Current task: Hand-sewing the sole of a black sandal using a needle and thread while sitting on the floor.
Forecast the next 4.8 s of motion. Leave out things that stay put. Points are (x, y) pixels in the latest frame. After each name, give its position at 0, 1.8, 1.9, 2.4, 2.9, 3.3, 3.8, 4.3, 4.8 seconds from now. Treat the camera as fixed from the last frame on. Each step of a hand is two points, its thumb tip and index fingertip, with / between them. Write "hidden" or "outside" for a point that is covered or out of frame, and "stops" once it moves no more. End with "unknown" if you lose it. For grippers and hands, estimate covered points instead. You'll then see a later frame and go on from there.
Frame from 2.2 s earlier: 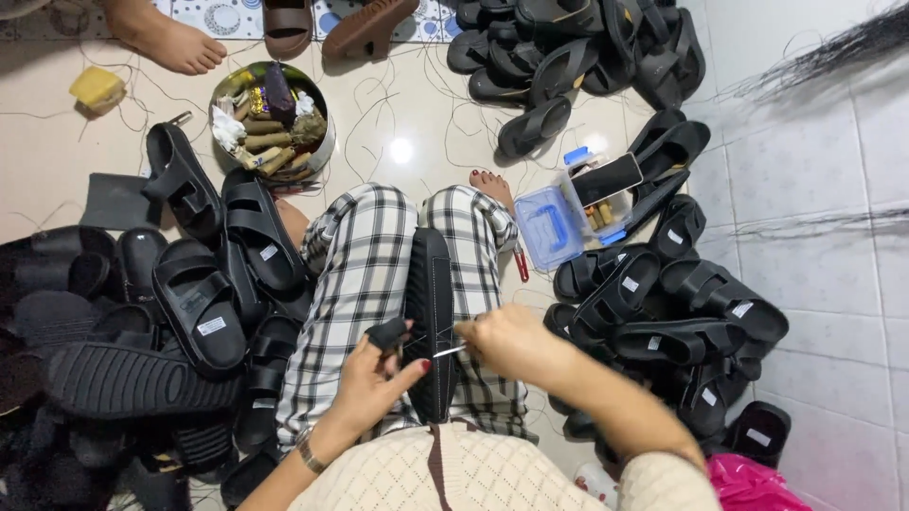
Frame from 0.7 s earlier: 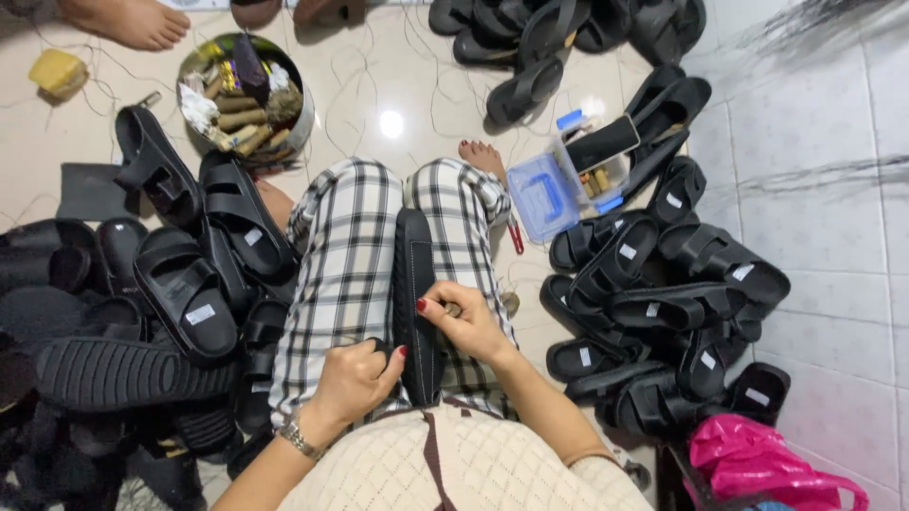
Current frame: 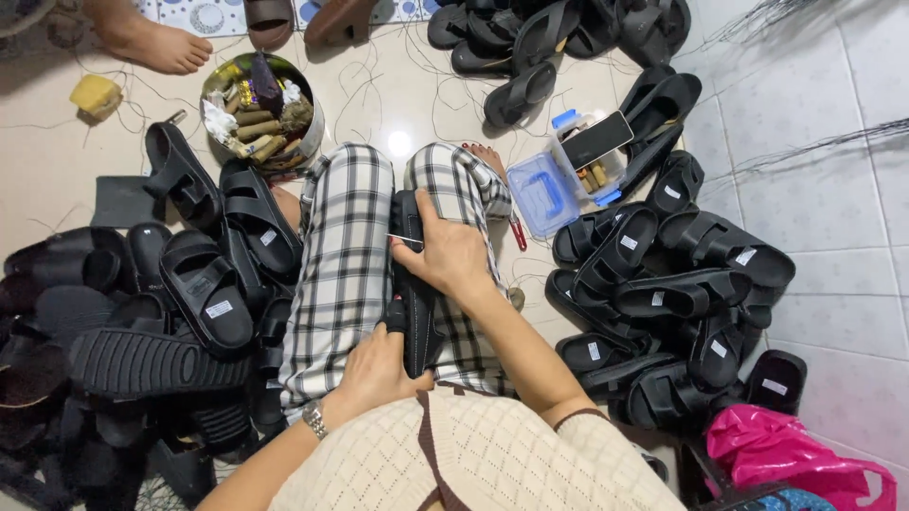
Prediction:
black sandal with white stitching: (413, 284) (422, 297) (422, 297) (422, 297) (430, 308) (433, 310) (445, 306) stops
wooden-handled sewing awl: (423, 246) (455, 295) (457, 296) (527, 268) (456, 305) (452, 299) (449, 301) (437, 298) (451, 301)
thin sewing thread: hidden (426, 301) (426, 301) (414, 306) (410, 323) stops
right hand: (396, 242)/(423, 195) (448, 288)/(440, 276) (446, 292)/(435, 280) (506, 290)/(497, 263) (462, 319)/(426, 297) (459, 312)/(423, 294) (458, 317)/(423, 293) (442, 312)/(419, 294) (457, 312)/(426, 294)

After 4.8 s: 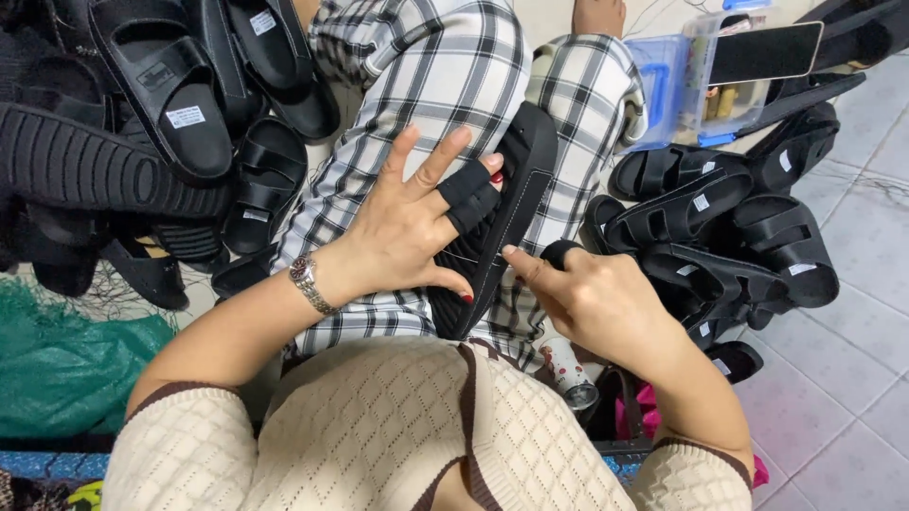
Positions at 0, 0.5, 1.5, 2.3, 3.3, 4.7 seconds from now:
wooden-handled sewing awl: (543, 273) (544, 271) (523, 274) (572, 332) (600, 360) (577, 304)
thin sewing thread: (466, 257) (466, 263) (470, 262) (482, 271) (505, 282) (506, 284)
left hand: (459, 298)/(502, 183) (463, 299)/(498, 185) (461, 289)/(456, 224) (483, 306)/(467, 238) (499, 324)/(490, 239) (486, 324)/(496, 293)
right hand: (543, 287)/(514, 248) (543, 294)/(508, 248) (512, 275)/(513, 252) (575, 329)/(538, 296) (583, 366)/(590, 363) (544, 299)/(536, 308)

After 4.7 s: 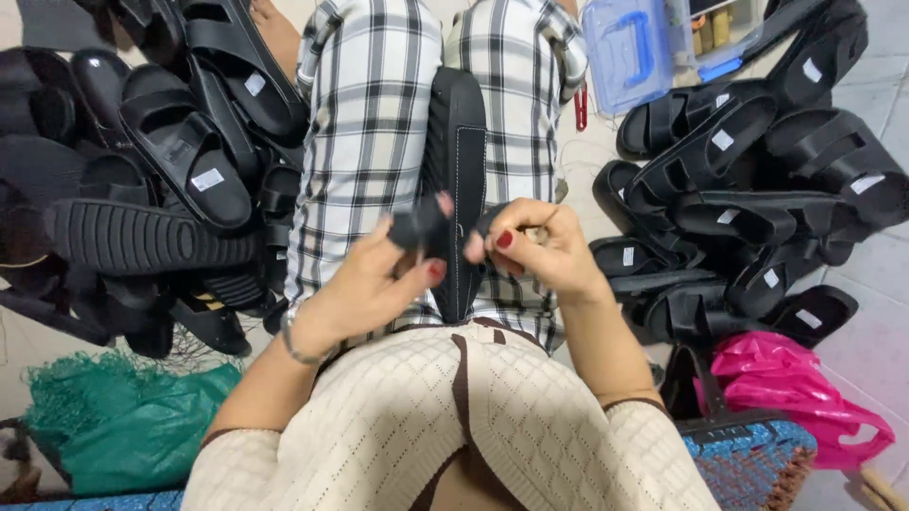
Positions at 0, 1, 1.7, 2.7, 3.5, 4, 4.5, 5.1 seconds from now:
wooden-handled sewing awl: (533, 236) (514, 219) (489, 222) (566, 252) (531, 237) (543, 225) (537, 228) (479, 171)
thin sewing thread: (463, 231) (438, 223) (430, 226) (458, 224) (466, 223) (447, 217) (462, 233) hidden
left hand: (436, 266)/(441, 235) (431, 267)/(425, 145) (451, 264)/(447, 145) (454, 261)/(417, 195) (458, 271)/(429, 195) (335, 219)/(323, 189) (427, 252)/(393, 249) (468, 307)/(431, 233)
right hand: (497, 236)/(493, 248) (512, 235)/(475, 205) (493, 239)/(462, 209) (571, 289)/(533, 235) (521, 242)/(503, 225) (541, 223)/(532, 184) (504, 219)/(497, 234) (427, 170)/(497, 82)

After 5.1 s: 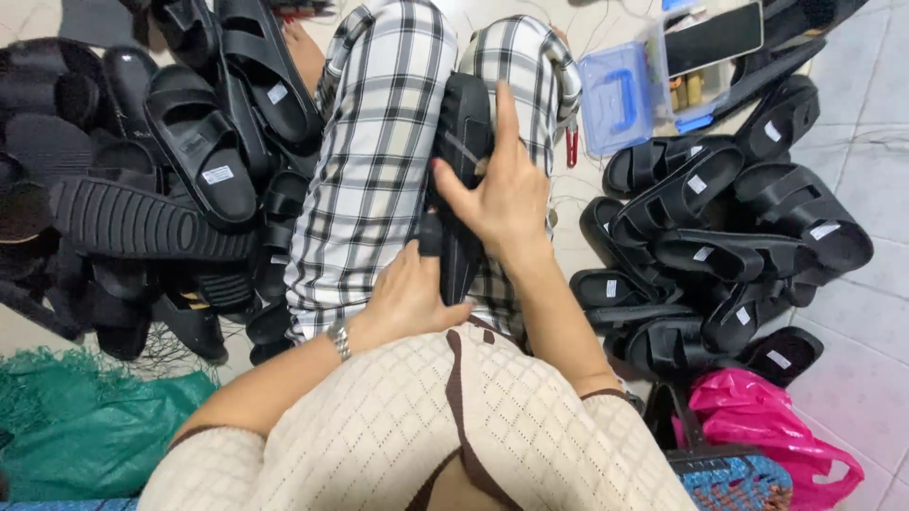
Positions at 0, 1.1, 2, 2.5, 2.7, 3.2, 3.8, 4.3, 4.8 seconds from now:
black sandal with white stitching: (457, 192) (456, 202) (463, 201) (463, 207) (467, 208) (467, 209) (465, 219) stops
wooden-handled sewing awl: (486, 168) (513, 211) (502, 206) (509, 210) (509, 210) (504, 209) (495, 211) (498, 216) (544, 239)
thin sewing thread: hidden (442, 218) (440, 217) (438, 220) (439, 220) (436, 220) (442, 213) (451, 213) (465, 217)
left hand: (466, 304)/(434, 232) (440, 268)/(448, 143) (457, 259)/(458, 149) (454, 267)/(456, 146) (452, 264)/(460, 152) (449, 266)/(458, 151) (448, 254)/(436, 175) (451, 238)/(442, 212) (448, 260)/(422, 186)
right hand: (439, 165)/(507, 89) (508, 229)/(474, 198) (509, 230)/(477, 196) (503, 225)/(477, 202) (509, 228)/(478, 205) (517, 225)/(474, 202) (479, 220)/(478, 194) (488, 222)/(481, 208) (505, 254)/(507, 216)

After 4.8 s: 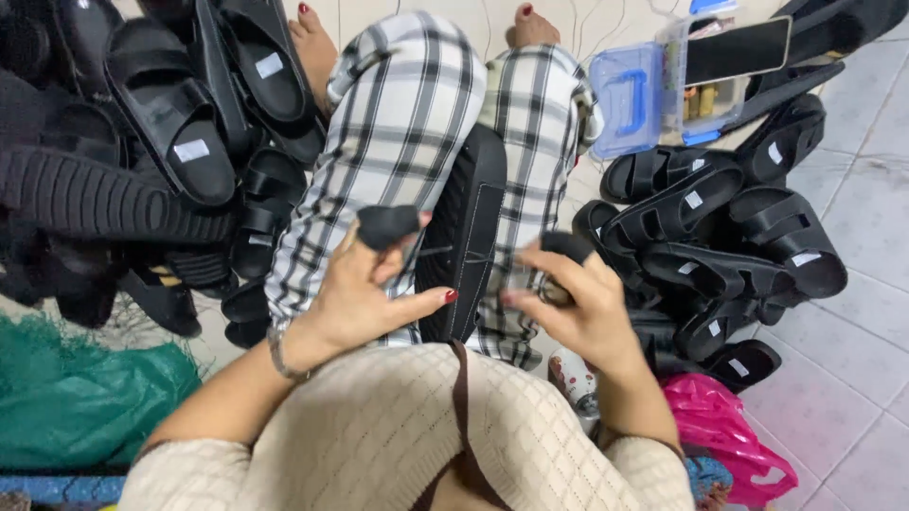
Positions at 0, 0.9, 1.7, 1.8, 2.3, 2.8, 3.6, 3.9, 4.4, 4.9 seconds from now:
wooden-handled sewing awl: (554, 288) (524, 278) (563, 252) (549, 265) (567, 258) (534, 249) (512, 246) (507, 254) (559, 299) (536, 279)
thin sewing thread: (472, 255) (481, 254) (485, 259) (483, 264) (471, 256) (458, 252) (446, 260) (456, 245) (479, 262) (485, 258)
left hand: (450, 299)/(427, 219) (437, 258)/(438, 237) (453, 280)/(437, 243) (455, 282)/(409, 283) (263, 177)/(227, 175) (443, 294)/(467, 166) (429, 284)/(424, 269) (443, 269)/(440, 243) (452, 295)/(418, 213) (467, 289)/(458, 230)
right hand: (511, 298)/(518, 260) (529, 279)/(516, 242) (521, 252)/(513, 269) (502, 247)/(501, 261) (559, 253)/(537, 219) (526, 262)/(492, 234) (498, 256)/(496, 241) (501, 259)/(497, 247) (520, 302)/(519, 260) (518, 274)/(514, 263)

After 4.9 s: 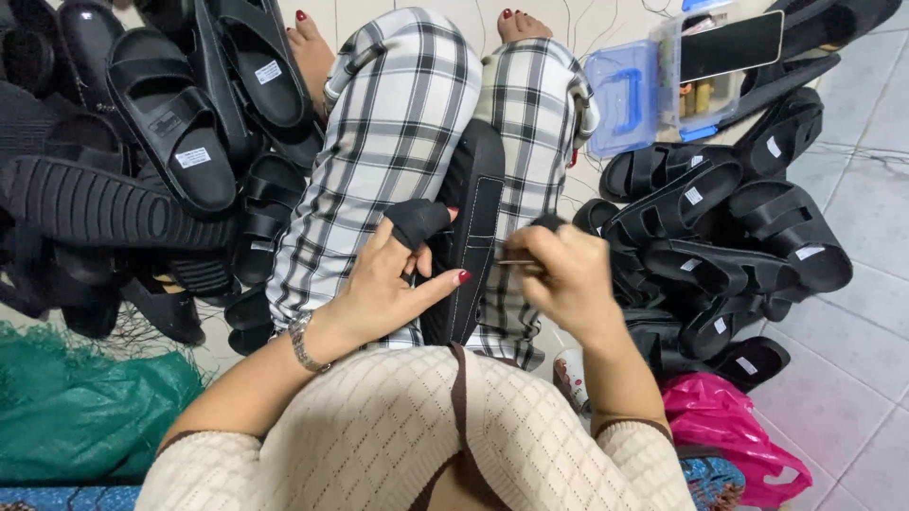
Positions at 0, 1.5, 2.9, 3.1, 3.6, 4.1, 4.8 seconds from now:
wooden-handled sewing awl: (531, 263) (586, 207) (540, 228) (524, 228) (590, 264) (582, 260) (712, 176)
thin sewing thread: (480, 243) (470, 223) (446, 215) (447, 222) (482, 232) (486, 233) (476, 223)
left hand: (462, 274)/(452, 214) (271, 204)/(239, 228) (410, 275)/(416, 264) (436, 239)/(438, 214) (463, 263)/(431, 202) (448, 252)/(435, 191) (258, 171)/(242, 153)
right hand: (514, 260)/(509, 248) (559, 228)/(546, 181) (613, 173)/(635, 155) (521, 220)/(526, 214) (590, 280)/(563, 246) (535, 282)/(527, 279) (686, 165)/(689, 150)

